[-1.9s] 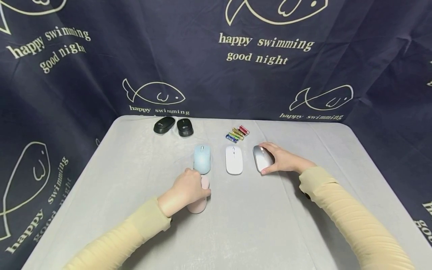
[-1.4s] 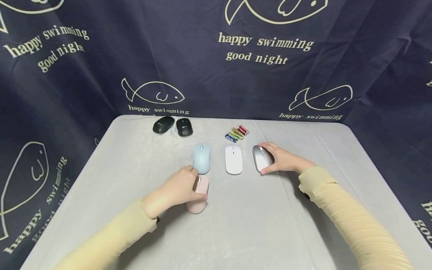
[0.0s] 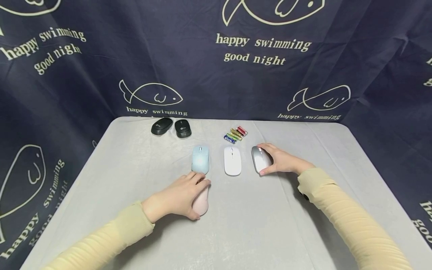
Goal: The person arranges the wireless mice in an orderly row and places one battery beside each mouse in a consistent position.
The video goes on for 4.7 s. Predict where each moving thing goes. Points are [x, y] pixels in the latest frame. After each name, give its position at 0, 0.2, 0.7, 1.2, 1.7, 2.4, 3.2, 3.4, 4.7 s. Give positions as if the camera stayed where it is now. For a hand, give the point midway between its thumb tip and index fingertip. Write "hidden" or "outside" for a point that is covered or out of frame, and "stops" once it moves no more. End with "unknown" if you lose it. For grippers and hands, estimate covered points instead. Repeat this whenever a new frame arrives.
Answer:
left hand: [209, 201] [209, 200] [210, 201] [209, 193] [203, 164] [197, 136] [189, 129] [189, 130] [190, 127]

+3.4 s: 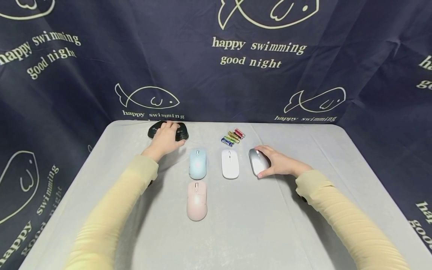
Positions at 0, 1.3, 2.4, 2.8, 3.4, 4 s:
black mouse with white logo: [180, 131] [181, 132] [182, 131] [181, 131] [184, 131] [190, 133]
left hand: [185, 133] [187, 130] [187, 130] [188, 131] [191, 132] [197, 134]

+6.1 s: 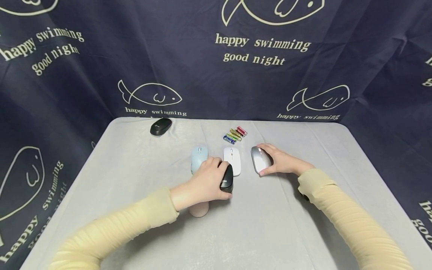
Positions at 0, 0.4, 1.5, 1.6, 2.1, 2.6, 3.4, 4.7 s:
black mouse with white logo: [225, 177] [231, 186] [236, 194] stops
left hand: [233, 182] [239, 192] [245, 200] [245, 200] [245, 200] [247, 201] [245, 190] [213, 136]

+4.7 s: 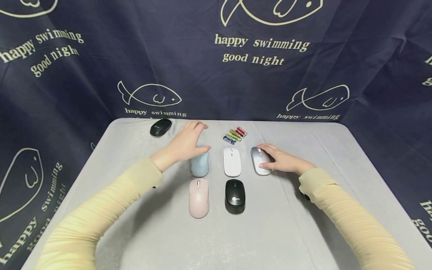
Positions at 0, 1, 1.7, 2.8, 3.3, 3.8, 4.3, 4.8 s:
left hand: [212, 137] [184, 124] [170, 123] [162, 129] stops

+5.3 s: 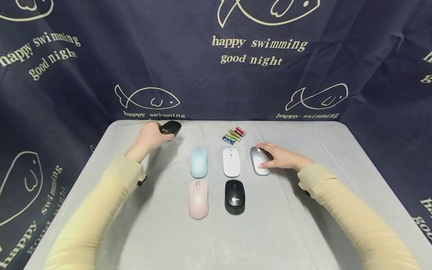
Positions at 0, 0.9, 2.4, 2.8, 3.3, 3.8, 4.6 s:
black oval wireless mouse: [169, 128] [195, 138] [256, 173] [261, 184] [261, 194] [261, 194] [267, 195]
left hand: [170, 134] [196, 144] [255, 177] [259, 177] [267, 194] [264, 198] [270, 201]

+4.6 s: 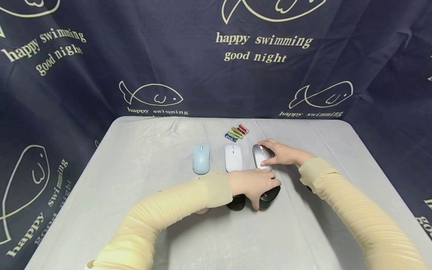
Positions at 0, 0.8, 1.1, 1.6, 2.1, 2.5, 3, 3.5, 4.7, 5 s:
left hand: [272, 198] [282, 197] [280, 198] [279, 199] [274, 195] [268, 176] [252, 142] [238, 135] [236, 136] [235, 136]

